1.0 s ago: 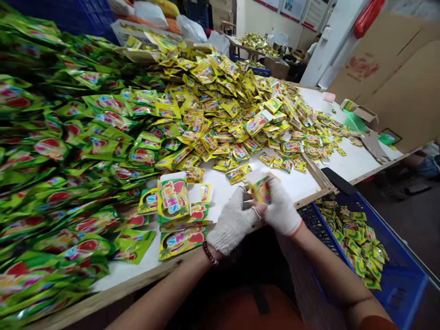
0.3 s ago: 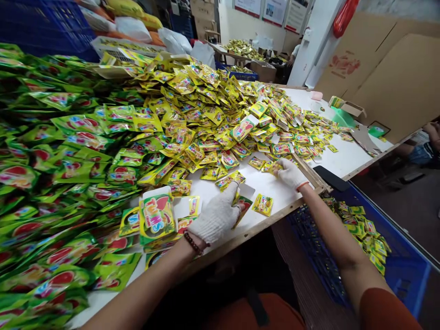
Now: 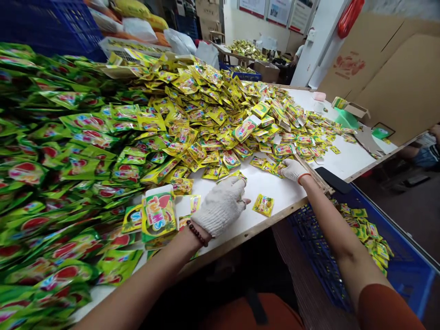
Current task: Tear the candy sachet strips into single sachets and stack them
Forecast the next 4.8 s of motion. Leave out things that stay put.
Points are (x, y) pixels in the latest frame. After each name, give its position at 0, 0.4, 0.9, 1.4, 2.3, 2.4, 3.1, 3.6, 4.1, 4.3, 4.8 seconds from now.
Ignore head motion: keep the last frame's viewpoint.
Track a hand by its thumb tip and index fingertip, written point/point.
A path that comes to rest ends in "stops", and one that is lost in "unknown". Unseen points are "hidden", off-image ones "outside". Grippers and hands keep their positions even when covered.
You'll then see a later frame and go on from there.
small yellow-green candy box: (240, 194) (242, 194) (219, 200) (221, 198) (247, 211) (246, 211) (240, 207) (241, 211) (237, 217) (237, 221) (239, 223)
small bunch of yellow candy sachets: (278, 169) (256, 195) (248, 207) (263, 205) (257, 208) (256, 208) hidden hidden hidden hidden hidden
left hand: (244, 199)/(244, 191) (251, 190)/(252, 191) (246, 208)/(242, 214) (242, 207)/(240, 207) (239, 223)/(241, 200) (239, 223)/(242, 201) (241, 214)/(240, 195) (237, 212)/(238, 193) (231, 213)/(231, 196) (231, 216)/(235, 208) (229, 228)/(238, 219)
right hand: (278, 160)/(280, 159) (255, 195)/(258, 187) (252, 202)/(253, 207) (261, 203)/(263, 201) (255, 204)/(255, 209) (253, 205)/(256, 210) (244, 215)/(240, 219) (250, 204)/(245, 200) (241, 203)/(239, 191) (241, 207)/(238, 206) (246, 215)/(238, 215)

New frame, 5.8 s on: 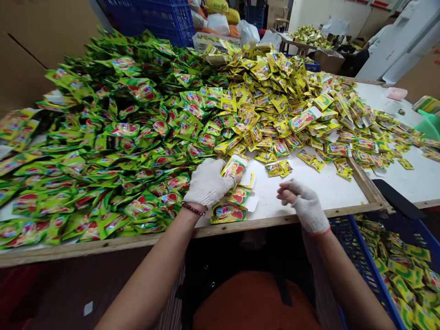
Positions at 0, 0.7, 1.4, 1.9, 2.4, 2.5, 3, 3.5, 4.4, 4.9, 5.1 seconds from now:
small yellow-green candy box: (234, 171) (286, 197) (286, 198) (284, 195) (283, 199) (283, 199) (283, 199) (280, 201) (282, 204) (284, 204) (288, 205)
left hand: (239, 175)/(226, 173) (278, 201)/(279, 193) (289, 203)/(288, 196) (290, 203)/(290, 194) (287, 197)/(281, 186) (285, 195)/(275, 183) (283, 196)/(280, 186) (280, 189)/(278, 187) (282, 197)/(281, 200) (279, 201)/(287, 198) (281, 204)/(289, 201)
right hand: (283, 192)/(280, 188) (285, 201)/(281, 194) (292, 204)/(291, 189) unknown

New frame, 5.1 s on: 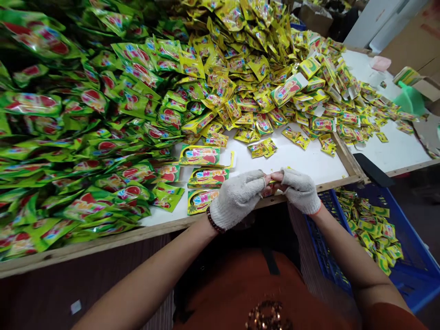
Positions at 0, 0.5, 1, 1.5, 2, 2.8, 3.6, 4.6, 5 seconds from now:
small yellow-green candy box: (273, 186) (268, 181) (262, 186) (261, 198) (257, 198) (274, 189) hidden hidden hidden
small yellow-green candy box: (200, 155) (200, 155) (200, 155) (200, 155) (200, 155) (200, 155) (208, 154) (264, 182) (264, 186)
left hand: (266, 186)/(274, 183) (264, 182)/(265, 170) (260, 178)/(266, 166) (260, 181)/(272, 176) (246, 170)/(271, 172) (282, 191)/(274, 185) (204, 162)/(202, 152) (259, 174)/(258, 173) (261, 173)/(259, 177)
right hand: (276, 184)/(267, 177) (270, 185)/(270, 169) (278, 195)/(274, 187) (279, 206)/(271, 204) (268, 210)/(261, 202) (272, 196)/(268, 185) (437, 209)/(406, 192) (269, 171)/(268, 170) (268, 172)/(265, 174)

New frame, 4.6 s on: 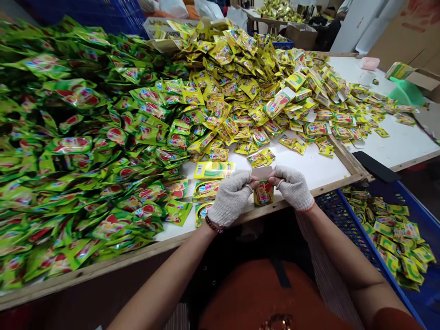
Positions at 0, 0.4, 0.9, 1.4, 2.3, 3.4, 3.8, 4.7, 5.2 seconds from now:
small yellow-green candy box: (263, 190) (261, 193) (260, 196) (372, 170) hidden hidden hidden hidden hidden
small yellow-green candy box: (212, 170) (212, 170) (212, 170) (213, 173) (263, 181) (258, 195) (257, 198) hidden hidden
small yellow-green candy box: (207, 190) (207, 190) (207, 190) (207, 190) (207, 190) (207, 190) (207, 190) (217, 190) (252, 192)
left hand: (257, 182)/(257, 182) (258, 181)/(258, 185) (255, 194)/(262, 192) (221, 173)/(226, 164) (262, 180)/(255, 171) (257, 179)/(258, 182) (255, 195)/(262, 195) (222, 191)/(219, 183) (255, 186)/(246, 174)
right hand: (267, 178)/(266, 177) (265, 179)/(264, 182) (271, 188)/(265, 188) (356, 162)/(340, 156) (259, 179)/(258, 171) (266, 179)/(266, 180) (272, 191)/(263, 190) (286, 179)/(282, 177) (260, 183)/(269, 173)

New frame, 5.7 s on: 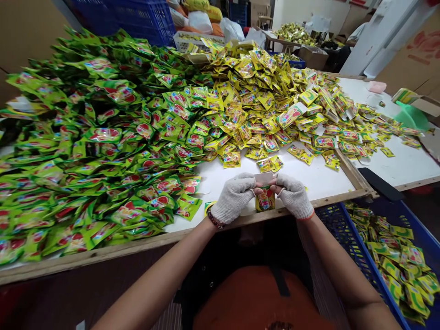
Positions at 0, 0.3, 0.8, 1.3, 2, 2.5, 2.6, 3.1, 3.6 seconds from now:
small yellow-green candy box: (210, 208) (210, 208) (210, 208) (210, 208) (254, 188) (254, 198) stops
left hand: (262, 189)/(263, 187) (263, 187)/(261, 182) (262, 189)/(263, 191) (256, 197)/(256, 178) (253, 185)/(246, 178) (250, 189)/(248, 186) (250, 186)/(247, 179) (251, 184)/(250, 188) (251, 193)/(252, 195)
right hand: (271, 186)/(267, 186) (271, 186)/(269, 180) (272, 185)/(269, 189) (271, 195)/(270, 184) (283, 188)/(289, 184) (262, 188)/(259, 188) (261, 185)/(258, 181) (258, 186)/(257, 183) (260, 193)/(256, 195)

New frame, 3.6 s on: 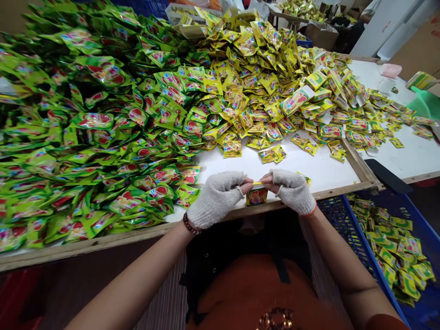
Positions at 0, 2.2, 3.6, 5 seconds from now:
handful of yellow candy sachets: hidden hidden (283, 155) (267, 155)
right hand: (263, 184)/(258, 187) (264, 160)/(261, 151) (283, 148)/(285, 151) (266, 155)/(270, 158)

